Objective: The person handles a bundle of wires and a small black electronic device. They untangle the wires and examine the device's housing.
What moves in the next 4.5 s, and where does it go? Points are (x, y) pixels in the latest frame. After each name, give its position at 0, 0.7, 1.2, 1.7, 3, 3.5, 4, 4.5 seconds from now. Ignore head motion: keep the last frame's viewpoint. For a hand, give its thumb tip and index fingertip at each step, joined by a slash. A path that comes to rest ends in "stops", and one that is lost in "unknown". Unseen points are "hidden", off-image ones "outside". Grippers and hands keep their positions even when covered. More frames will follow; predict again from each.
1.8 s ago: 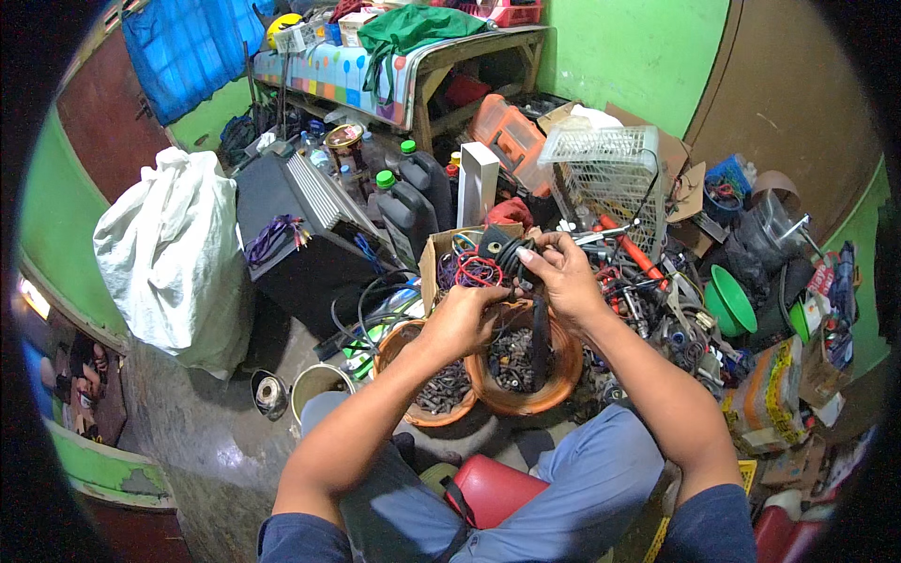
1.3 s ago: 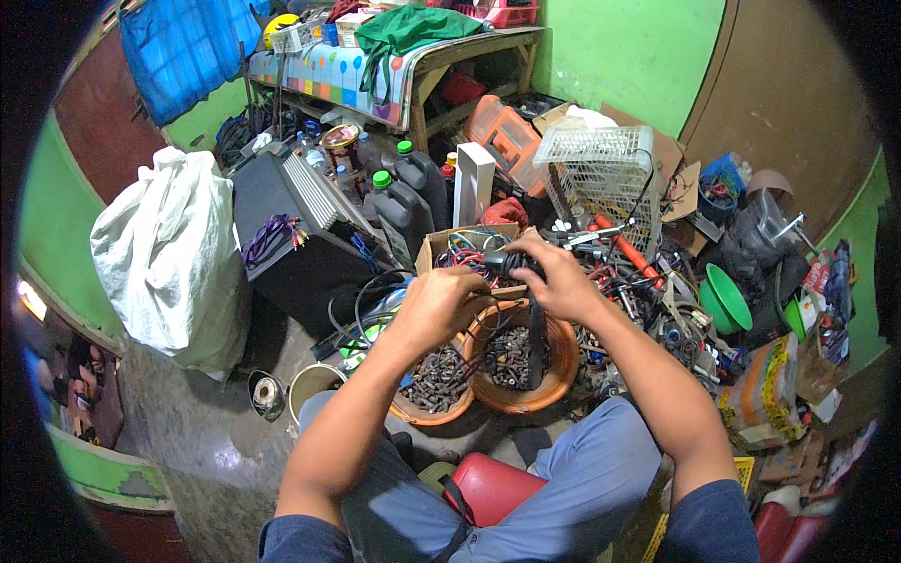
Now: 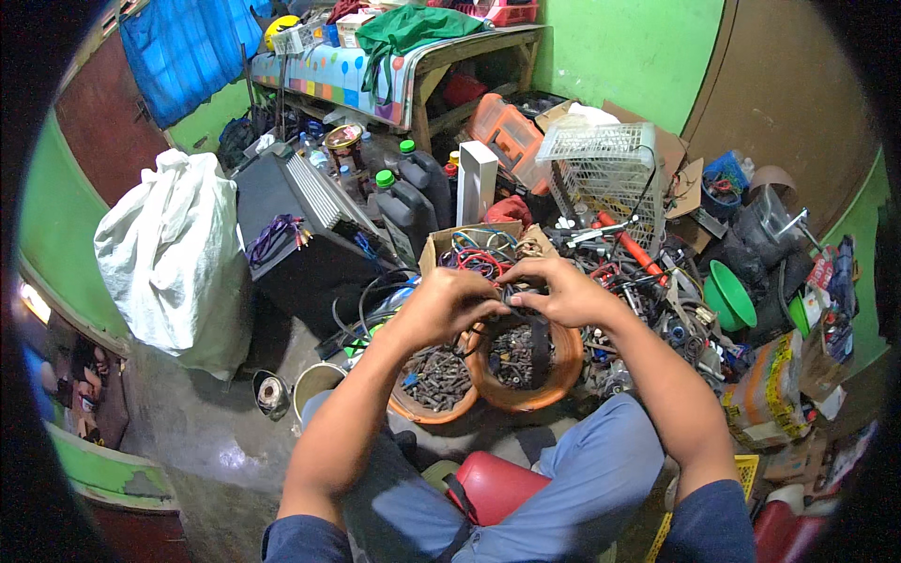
black electric hair brush with wrapped cord: (515, 303) (521, 256) (519, 253) (511, 315) (521, 272) (504, 316) (509, 298) (519, 243)
left hand: (495, 308)/(497, 298) (509, 281)/(516, 282) (503, 307)/(506, 284) (458, 267)/(470, 248) (508, 305)/(505, 292) (494, 285)/(485, 280) (480, 288)/(482, 274) (484, 262)/(489, 243)
right hand: (513, 299)/(505, 277) (546, 234)/(544, 225) (527, 245)/(532, 225) (526, 295)/(513, 282) (526, 254)/(529, 238) (518, 290)/(506, 288) (538, 263)/(515, 264) (561, 233)/(545, 220)

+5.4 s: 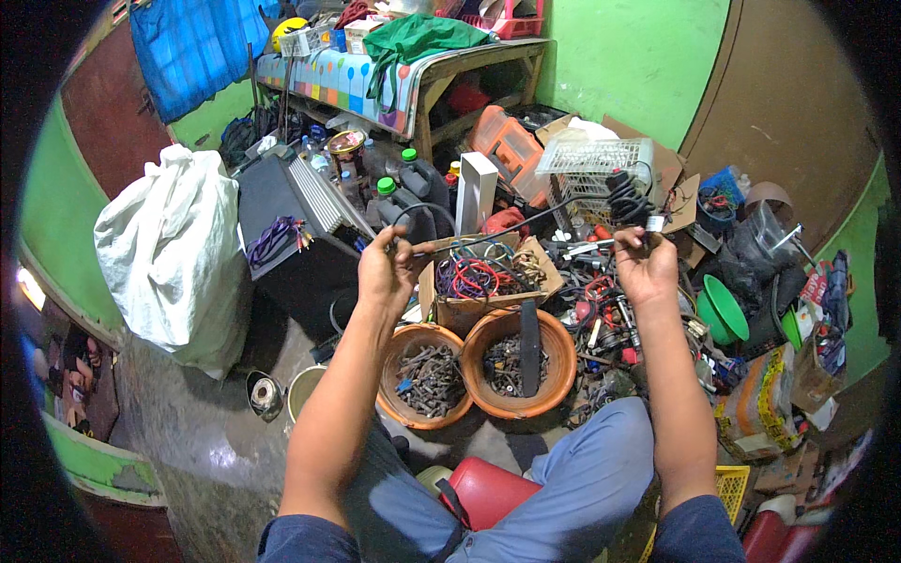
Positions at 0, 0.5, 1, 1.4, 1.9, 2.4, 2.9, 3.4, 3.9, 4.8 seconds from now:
black electric hair brush with wrapped cord: (619, 204) (556, 221) (531, 239) (495, 270) (452, 237) (321, 316) (265, 395) (245, 401) (283, 313) (317, 362)
left hand: (391, 224)/(404, 233) (422, 256)/(418, 248) (465, 246)/(458, 212) (444, 237)/(447, 237) (437, 300)/(432, 288) (313, 351)/(307, 347) (257, 391)/(249, 384) (222, 370)/(229, 372) (291, 314)/(304, 321) (305, 327)/(307, 329)
right hand: (643, 225)/(640, 226) (601, 220)/(594, 213) (570, 231)/(559, 222) (534, 245)/(516, 242) (480, 226)/(485, 235) (327, 315)/(338, 301) (266, 383)/(286, 370) (240, 380)/(259, 373) (305, 300)/(306, 292) (334, 358)/(335, 345)

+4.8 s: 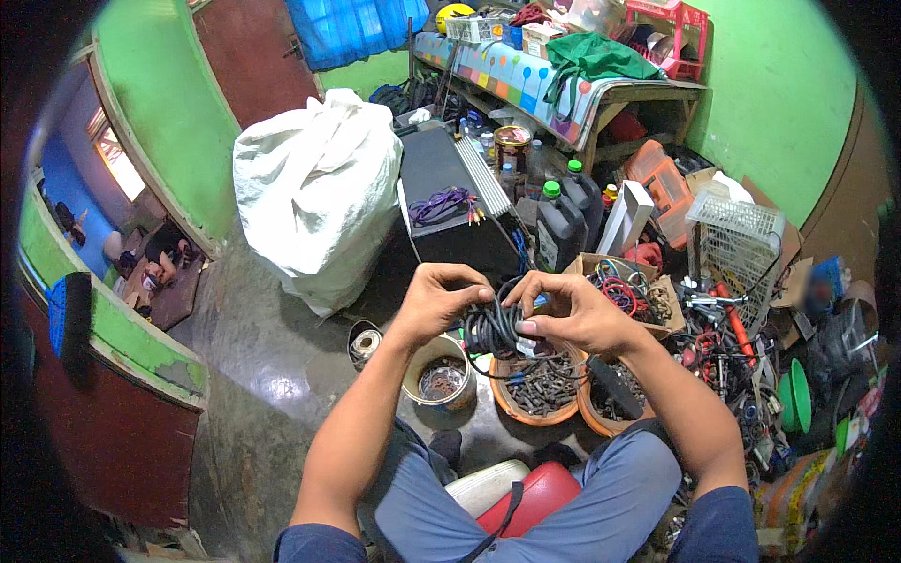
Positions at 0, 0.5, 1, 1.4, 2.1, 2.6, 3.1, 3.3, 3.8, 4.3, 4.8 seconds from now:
black electric hair brush with wrapped cord: (496, 328) (552, 234) (522, 309) (517, 332) (539, 271) (531, 315) (551, 248) (514, 271) (496, 290) (490, 286) (474, 308)
left hand: (490, 293)/(489, 295) (540, 302)/(541, 313) (520, 339)/(503, 318) (520, 290)/(508, 288) (525, 306)/(520, 299) (515, 284)/(513, 295) (536, 305)/(532, 282) (498, 257)/(509, 259) (503, 265)/(508, 256) (497, 259)/(500, 254) (427, 240)/(446, 253)
right hand: (524, 328)/(525, 317) (595, 238)/(595, 230) (541, 302)/(528, 290) (545, 311)/(526, 321) (566, 269)/(559, 250) (559, 292)/(536, 285) (592, 242)/(587, 227) (575, 255)/(570, 236) (548, 298)/(522, 266) (537, 297)/(515, 257) (523, 326)/(515, 291)

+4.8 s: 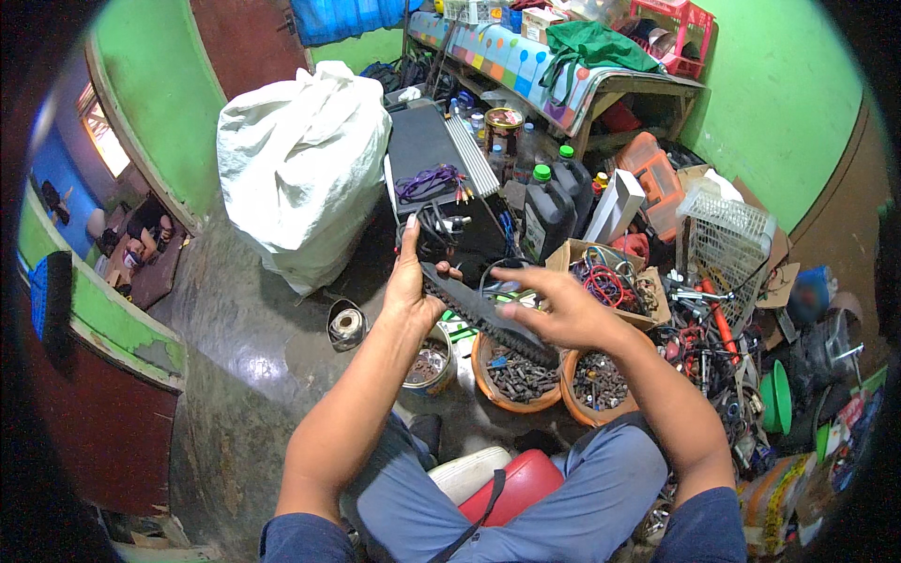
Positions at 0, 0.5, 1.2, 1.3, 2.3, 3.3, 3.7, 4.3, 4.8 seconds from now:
black electric hair brush with wrapped cord: (460, 289) (451, 285) (449, 280) (447, 281) (491, 246) (627, 308) (645, 347) (641, 354) (691, 322)
left hand: (414, 216)/(433, 230) (403, 221)/(412, 236) (404, 218)/(420, 232) (396, 217)/(414, 231) (454, 219)/(433, 216) (608, 324)/(594, 256) (628, 353)/(631, 300) (622, 367)/(620, 318) (653, 338)/(663, 277)
right hand: (511, 310)/(504, 272) (500, 317)/(486, 284) (517, 314)/(499, 281) (526, 315)/(510, 283) (585, 269)/(585, 235) (699, 305)/(710, 271) (683, 366)/(692, 358) (652, 365)/(663, 356) (714, 351)/(716, 335)

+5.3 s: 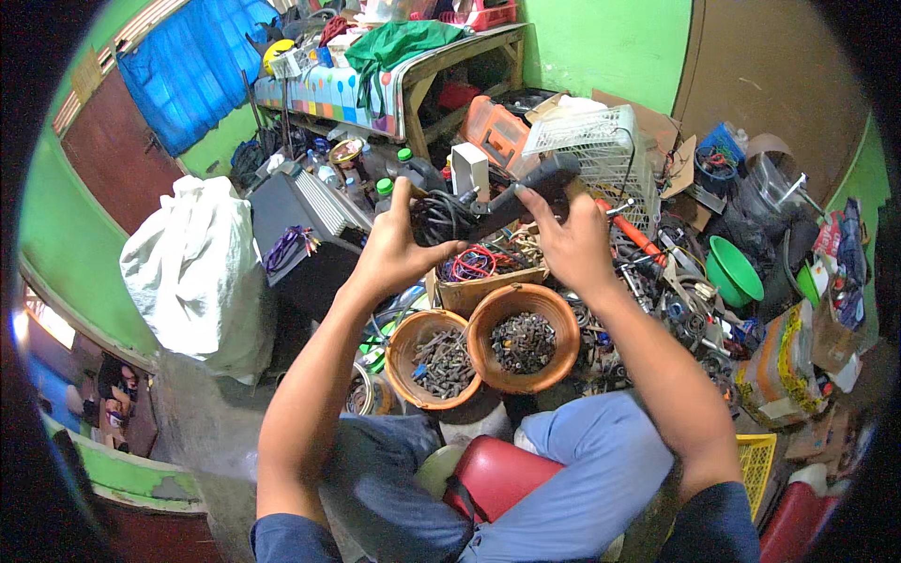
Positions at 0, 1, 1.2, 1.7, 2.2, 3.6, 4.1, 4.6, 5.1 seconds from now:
black electric hair brush with wrapped cord: (483, 214) (450, 224) (458, 221) (469, 219) (469, 220) (494, 219) stops
coiled thick black cable: hidden hidden hidden hidden hidden hidden hidden (570, 297) (583, 278)
left hand: (461, 250)/(420, 195) (454, 245)/(439, 234) (460, 248)/(451, 236) (455, 259)/(453, 243) (465, 250)/(449, 234) (454, 239)/(447, 238) (507, 248)/(507, 236) (555, 313)/(557, 284) (554, 312)/(560, 280)
right hand: (521, 197)/(533, 188) (466, 212)/(473, 197) (462, 218)/(467, 201) (483, 216)/(487, 204) (475, 222)/(477, 207) (521, 241)/(526, 224) (592, 230)/(587, 225) (574, 310)/(579, 298) (586, 283)/(589, 280)

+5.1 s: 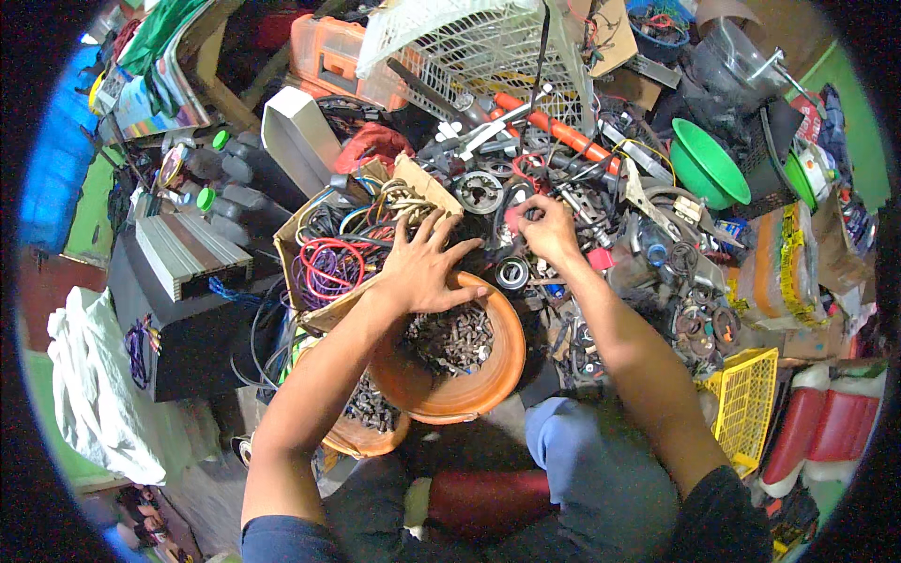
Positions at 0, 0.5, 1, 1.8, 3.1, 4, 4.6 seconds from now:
coiled thick black cable: (512, 215) (372, 261) (198, 516) (167, 507) (182, 510) (190, 530) (188, 527)
left hand: (481, 293)/(478, 238) (347, 297)/(298, 197) (124, 474)/(150, 456) (122, 483)/(136, 479) (168, 512)/(161, 510) (173, 529)/(175, 520) (174, 528)/(180, 523)
right hand: (519, 221)/(521, 216) (420, 266)/(403, 220) (192, 523)/(132, 476) (142, 493)/(134, 453) (156, 472)/(159, 465) (172, 518)/(158, 498) (162, 506)/(155, 494)

